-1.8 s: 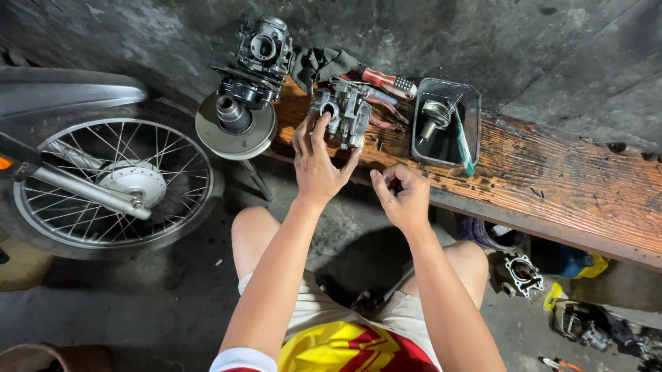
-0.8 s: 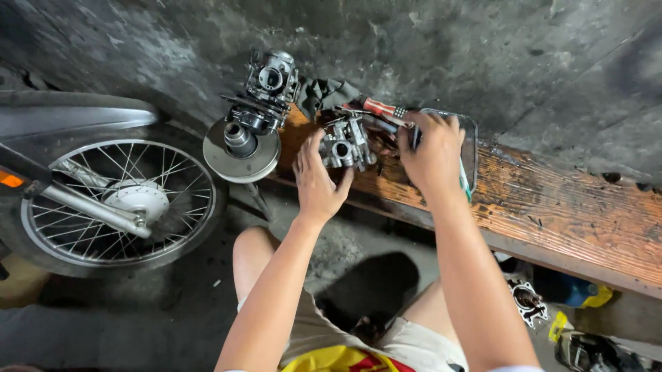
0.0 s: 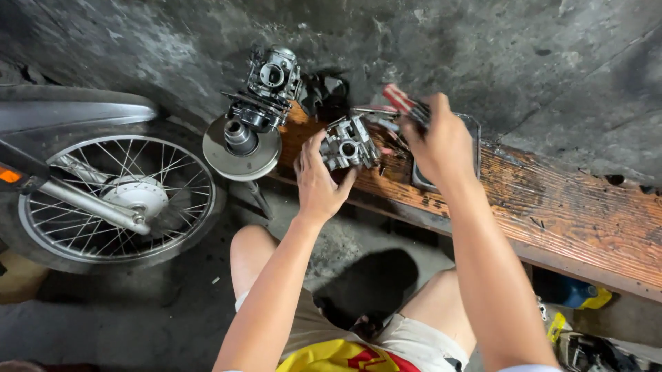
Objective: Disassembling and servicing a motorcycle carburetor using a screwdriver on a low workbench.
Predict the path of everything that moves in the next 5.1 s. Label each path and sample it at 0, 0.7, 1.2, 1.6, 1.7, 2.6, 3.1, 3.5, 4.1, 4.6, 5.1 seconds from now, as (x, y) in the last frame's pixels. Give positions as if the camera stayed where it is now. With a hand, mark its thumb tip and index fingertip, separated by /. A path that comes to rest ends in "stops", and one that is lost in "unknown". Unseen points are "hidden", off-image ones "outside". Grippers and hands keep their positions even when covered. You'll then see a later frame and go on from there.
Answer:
screwdriver with stars-and-stripes handle: (398, 100) (410, 200) (407, 196) (405, 199) (405, 200) (409, 201) (410, 201) (405, 204) (395, 201) stops
black choke valve with cream cap: (372, 153) (370, 146) hidden hidden hidden (375, 153) (370, 151) (352, 162) (347, 174) stops
left hand: (357, 171)/(325, 131) (353, 137)/(316, 114) (367, 138)/(337, 114) (366, 136)/(337, 112) (366, 136)/(337, 112) (349, 128)/(330, 113) (341, 122)/(325, 108) (335, 118)/(339, 110) (350, 148)/(343, 120) stops
right hand: (405, 126)/(427, 110) (422, 212)/(419, 202) (418, 206)/(415, 198) (418, 211)/(414, 203) (418, 211)/(414, 203) (425, 214)/(419, 203) (423, 215)/(419, 204) (419, 218)/(413, 206) (412, 212)/(405, 200) (416, 206)/(408, 203) (410, 209)/(412, 198)

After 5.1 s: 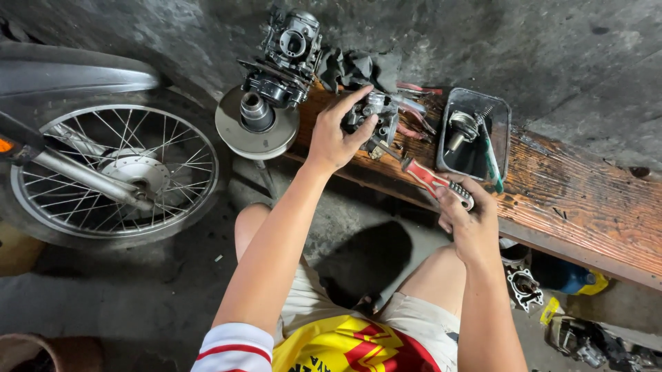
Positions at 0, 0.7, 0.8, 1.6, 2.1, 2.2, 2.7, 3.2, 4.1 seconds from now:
right hand: (439, 190)/(439, 179) (451, 174)/(440, 187) (448, 176)/(439, 185) (437, 187)/(474, 159) (426, 188)/(473, 160) (473, 181)/(476, 161) (431, 189)/(479, 160) (451, 179)/(476, 160) (434, 189)/(477, 162)

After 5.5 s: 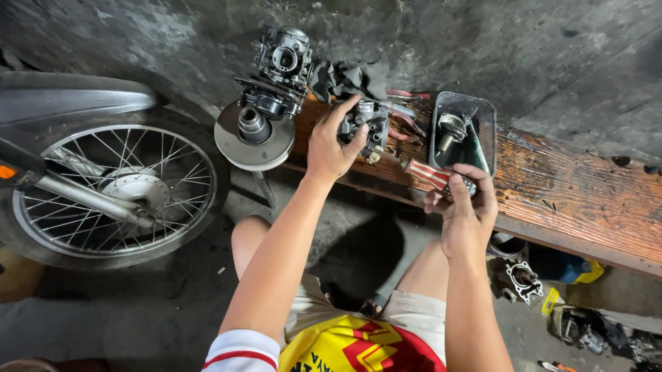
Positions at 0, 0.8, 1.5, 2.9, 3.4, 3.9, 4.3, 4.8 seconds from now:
screwdriver with stars-and-stripes handle: (427, 174) (411, 84) (390, 91) stops
right hand: (458, 179)/(458, 170) (434, 80)/(438, 74) (389, 140)/(387, 140) (367, 147)/(370, 144) (367, 149)/(372, 142) (370, 146)/(370, 143) (370, 149)/(371, 145) (383, 151)/(385, 147)

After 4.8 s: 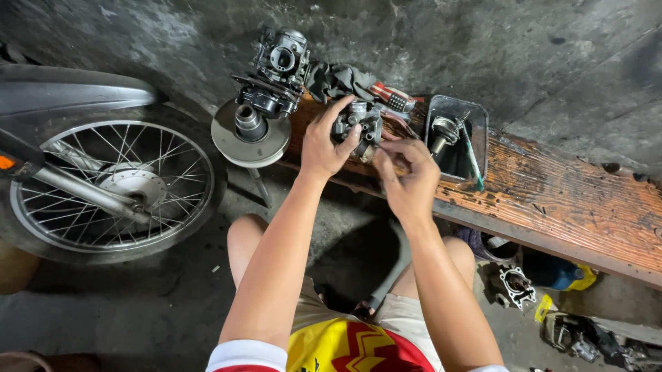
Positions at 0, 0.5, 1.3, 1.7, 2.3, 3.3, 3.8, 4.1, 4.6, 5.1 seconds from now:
screwdriver with stars-and-stripes handle: (387, 94) (387, 94) (387, 94) (387, 94) (387, 94) (387, 94) (386, 97) (389, 88) (457, 138) (437, 181)
black choke valve with cream cap: (366, 153) (365, 155) (363, 154) (364, 155) (366, 154) (451, 119) stops
left hand: (361, 128)/(356, 97) (360, 130)/(354, 98) (358, 131)/(352, 99) (360, 132)/(351, 99) (359, 131)/(350, 99) (359, 130)/(350, 98) (342, 134)/(351, 97) (345, 136)/(350, 99) (355, 131)/(337, 119) (361, 135)/(335, 127)
right hand: (378, 154)/(380, 149) (397, 170)/(394, 166) (358, 161)/(374, 150) (362, 158)/(372, 148) (366, 160)/(374, 153) (465, 135)/(471, 122) (394, 115)/(402, 96) (397, 99)/(409, 81) (482, 148)/(488, 136) (459, 191)/(465, 182)

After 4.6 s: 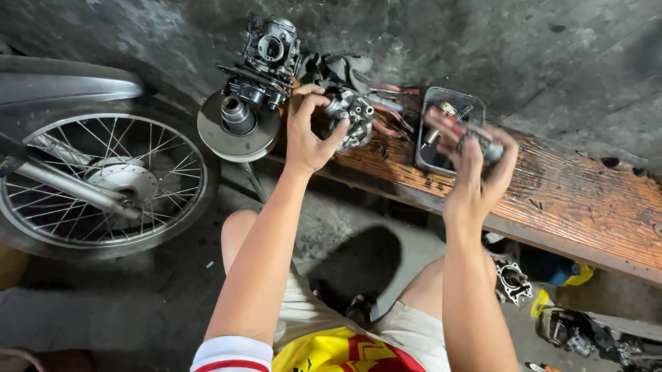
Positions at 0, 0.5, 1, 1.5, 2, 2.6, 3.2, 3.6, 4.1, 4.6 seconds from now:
screwdriver with stars-and-stripes handle: (450, 127) (428, 173) (425, 164) (425, 157) (427, 152) (422, 158) (426, 163) (426, 163) (430, 157) (430, 156)
left hand: (348, 122)/(329, 109) (354, 126)/(327, 118) (358, 127)/(329, 118) (361, 128)/(331, 120) (359, 118)/(358, 88) (364, 129)/(370, 100) (365, 129)/(374, 101) (363, 128)/(370, 98) stops
right hand: (478, 138)/(485, 125) (454, 183)/(461, 173) (448, 176)/(457, 165) (437, 163)/(456, 155) (437, 154)/(445, 154) (435, 159)/(433, 157) (424, 181)/(428, 159) (428, 179)/(447, 145) (454, 159)/(469, 133) (422, 169)/(467, 134)

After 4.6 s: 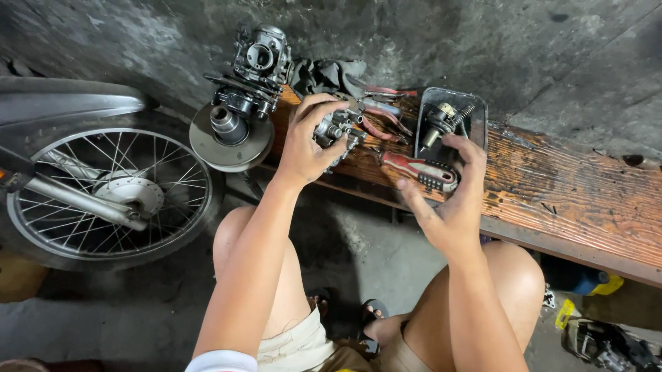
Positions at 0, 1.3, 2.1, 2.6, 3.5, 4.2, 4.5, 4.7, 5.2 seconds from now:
small silver carburetor body: (338, 131) (340, 127) (339, 130) (339, 130) hidden (305, 125) (305, 125) (305, 125) (319, 124)
screwdriver with stars-and-stripes handle: (408, 166) (408, 167) (411, 166) (436, 164) (448, 163) (456, 162) (460, 161) (457, 158) (445, 158)
left hand: (348, 138)/(348, 107) (349, 139)/(350, 107) (348, 139)/(350, 108) (348, 140)/(349, 108) (373, 153)/(378, 131) (382, 145)/(383, 138) (383, 152)/(393, 132) (375, 128)/(386, 96) (341, 138)/(306, 97)
right hand: (404, 179)/(448, 141) (424, 165)/(459, 136) (424, 183)/(447, 149) (449, 170)/(466, 160) (462, 169)/(477, 155) (470, 171)/(488, 152) (474, 171)/(491, 153) (471, 167)/(489, 153) (454, 165)/(474, 154)

